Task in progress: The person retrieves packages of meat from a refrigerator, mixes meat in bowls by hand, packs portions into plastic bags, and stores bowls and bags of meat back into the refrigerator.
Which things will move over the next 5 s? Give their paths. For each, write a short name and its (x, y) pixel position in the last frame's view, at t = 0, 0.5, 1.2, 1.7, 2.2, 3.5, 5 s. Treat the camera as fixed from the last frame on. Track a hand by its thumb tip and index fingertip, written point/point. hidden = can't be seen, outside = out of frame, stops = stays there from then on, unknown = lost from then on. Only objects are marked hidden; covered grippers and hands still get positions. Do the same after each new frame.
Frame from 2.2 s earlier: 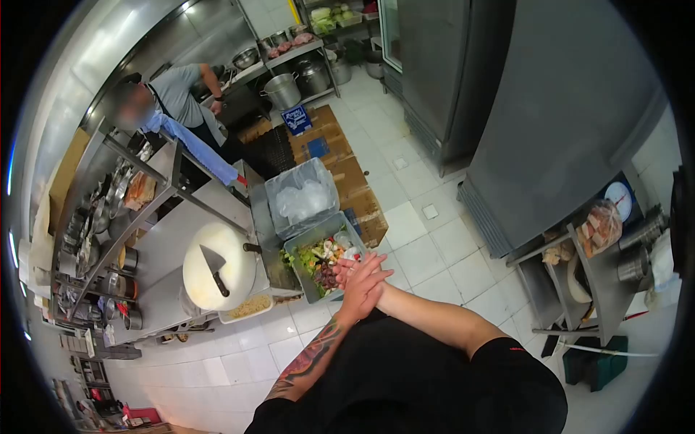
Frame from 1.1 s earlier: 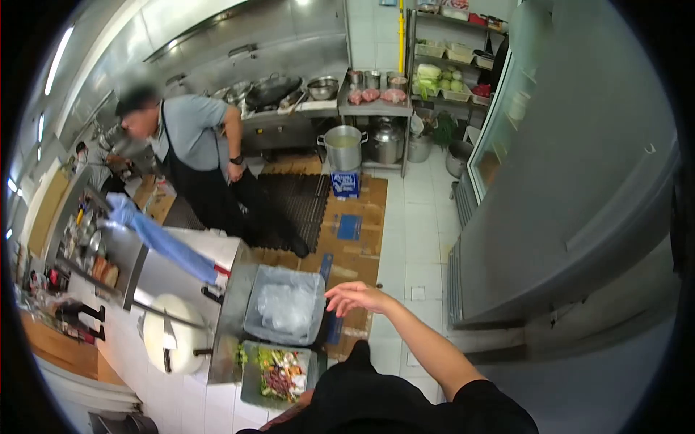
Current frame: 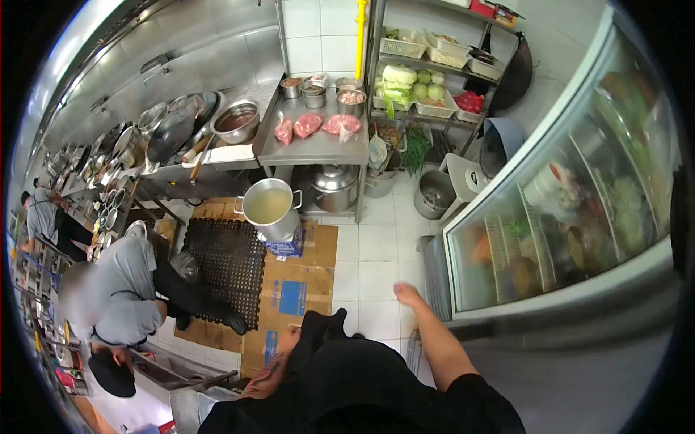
steel tin of dark brown meat: (314, 93) (314, 93) (314, 93) (307, 83) (283, 151) outside hidden
left hand: (301, 327)/(299, 327) (304, 262)/(304, 263) (330, 111)/(327, 113) (300, 89)/(301, 89) (285, 167)/(281, 165) (372, 324)/(370, 315) (325, 246)/(324, 247)
right hand: (393, 288)/(394, 286) (410, 276)/(412, 278) (393, 132)/(391, 132) (360, 135)/(356, 139) (297, 137)/(293, 147) outside (350, 392)/(345, 388)

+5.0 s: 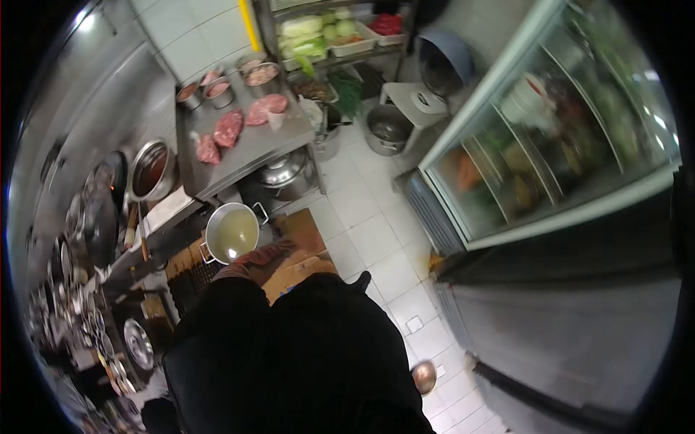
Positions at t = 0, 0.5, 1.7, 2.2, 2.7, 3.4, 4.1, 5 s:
shallow steel bowl: (424, 376) (431, 183) (299, 88) (249, 114) (257, 130) (259, 130) (260, 132) (254, 130)
steel tin of red marinated meat: (190, 95) (190, 95) (190, 95) (190, 99) (191, 104) (191, 101) (191, 101) (188, 112)
left hand: (317, 248)/(316, 248) (259, 240)/(256, 244) (192, 89)/(189, 91) (190, 104)/(192, 107) (194, 115)/(187, 119) (199, 112)/(192, 107) (194, 106)/(187, 111) (189, 119)/(194, 122)
right hand: (417, 367)/(410, 366) (435, 201)/(431, 204) (320, 96)/(321, 102) (267, 112)/(274, 118) (274, 128)/(278, 132) (275, 130)/(280, 134) (277, 130)/(282, 134) (445, 149)/(449, 149)

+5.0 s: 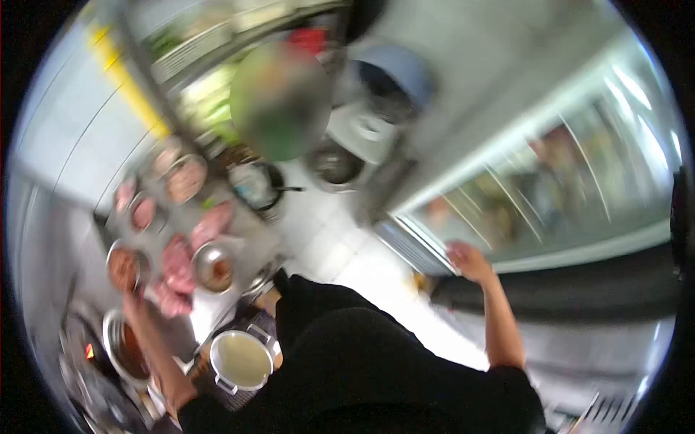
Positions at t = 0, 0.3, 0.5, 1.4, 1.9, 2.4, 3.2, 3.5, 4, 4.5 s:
steel tin of red marinated meat: (126, 267) (165, 293) (236, 319) (439, 384) (473, 331) (469, 206) hidden hidden hidden (488, 190)
steel tin of pale meat chunks: (186, 180) (186, 180) (186, 180) (186, 180) (186, 180) (186, 180) (186, 180) (186, 180) (188, 180) (176, 220)
glass refrigerator door: (538, 179) (561, 222) (526, 206) (508, 282) (508, 282) (465, 261) (462, 244) (447, 217) (414, 207) (414, 171)
left hand: (132, 277)/(138, 274) (165, 307)/(169, 299) (225, 340)/(226, 327) (420, 392)/(420, 390) (459, 341)/(451, 340) (454, 336)/(445, 323) (354, 337)/(359, 327) (214, 268)/(217, 260) (178, 191)/(180, 193) (167, 241)/(166, 241)
right hand: (449, 252)/(449, 244) (630, 274)/(634, 266) (635, 233)/(634, 231) (475, 378)/(470, 371) (483, 336)/(481, 335) (473, 213)/(471, 210) (357, 309)/(356, 298) (320, 288)/(329, 284) (313, 272)/(317, 264) (305, 301)/(318, 267)

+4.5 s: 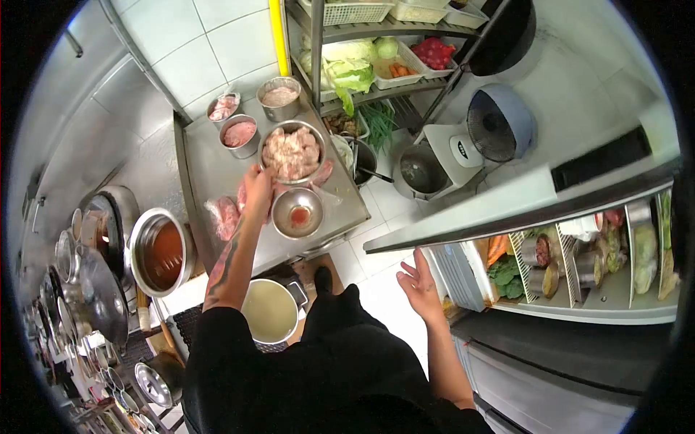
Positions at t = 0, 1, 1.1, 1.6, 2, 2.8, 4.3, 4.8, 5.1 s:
steel tin of pale meat chunks: (292, 152) (465, 432) outside outside outside outside outside (507, 402) (530, 370)
glass refrigerator door: (532, 201) (559, 273) (559, 273) (559, 273) (559, 273) (571, 357) hidden hidden hidden
grey freezer door: (554, 385) (554, 385) (554, 385) (554, 385) (554, 385) (554, 385) outside (531, 390) (518, 403)
left hand: (272, 166)/(271, 166) (460, 424)/(464, 421) (462, 425)/(464, 422) (435, 399)/(439, 389) (486, 432)/outside outside outside outside/(467, 432) outside
right hand: (399, 272)/(418, 248) outside outside outside outside outside outside (502, 406)/(499, 403) (527, 372)/(529, 366)

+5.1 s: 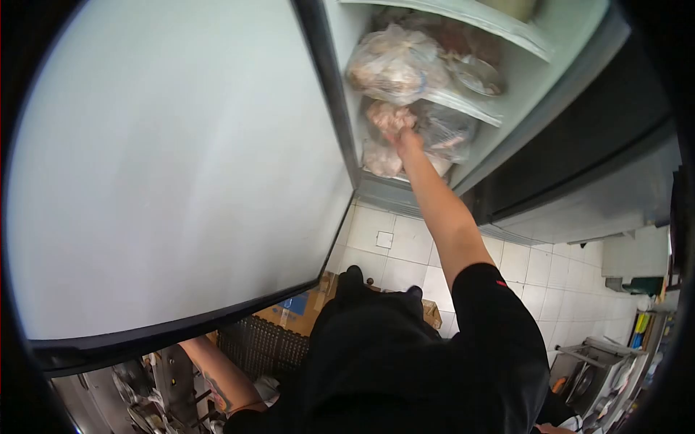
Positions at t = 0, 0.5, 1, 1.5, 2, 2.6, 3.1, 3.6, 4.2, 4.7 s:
grey freezer door: (179, 179) (160, 217) (392, 162) (478, 78) stops
small knotted bag of meat: (109, 311) (109, 311) (109, 311) (109, 311) (109, 311) (92, 261) (98, 259) (88, 252) (89, 268) (81, 297)
large bag of meat: (110, 273) (110, 273) (110, 273) (110, 273) (110, 273) (110, 273) (110, 273) (110, 273) (99, 264) hidden
slim bag of meat with long plastic tail: (122, 221) (122, 221) (122, 221) (122, 221) (122, 221) (122, 221) (126, 220) (120, 222) (126, 255) (115, 283)
left hand: (135, 300)/(134, 278) (139, 309)/(139, 294) (280, 433)/(255, 416) (209, 309)/(203, 298) (188, 323)/(187, 320) (126, 264)/(122, 272) (133, 267)/(130, 281) (121, 261)/(124, 266) (124, 270)/(128, 268) (115, 290)/(127, 304)
right hand: (400, 124)/(401, 118) (350, 186)/(346, 189) (383, 281)/(382, 270) (382, 265)/(388, 256) (328, 228)/(336, 222) (131, 205)/(125, 206) (134, 214)/(131, 213) (121, 220)/(126, 223) (128, 252)/(131, 254) (115, 276)/(127, 288)

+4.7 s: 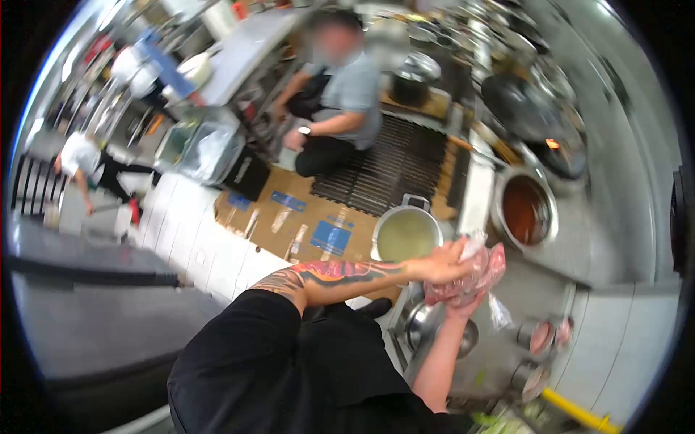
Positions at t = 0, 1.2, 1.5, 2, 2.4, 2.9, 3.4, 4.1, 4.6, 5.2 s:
small knotted bag of meat: (458, 271) (111, 154) (99, 158) (107, 144) (114, 139) (129, 127) (126, 122) (123, 115) hidden hidden
large bag of meat: hidden (133, 148) (117, 150) (120, 149) (128, 132) (135, 136) (130, 132) (130, 132) hidden hidden
slim bag of meat with long plastic tail: (485, 275) (138, 168) (124, 167) (121, 136) (129, 122) (139, 125) (126, 121) (130, 130) hidden hidden
left hand: (472, 265)/(461, 238) (114, 158)/(113, 154) (101, 158)/(101, 155) (107, 143)/(112, 141) (115, 140)/(121, 139) (128, 130)/(131, 130) (125, 130)/(129, 129) (128, 127)/(134, 128) (121, 127)/(124, 127) (136, 170)/(139, 168)
right hand: (486, 288)/(478, 262) (135, 141)/(136, 148) (120, 144)/(123, 149) (120, 129)/(123, 132) (128, 118)/(132, 121) (137, 123)/(142, 128) (125, 118)/(128, 121) (125, 130)/(132, 129) (136, 166)/(140, 169) (105, 231)/(107, 235)

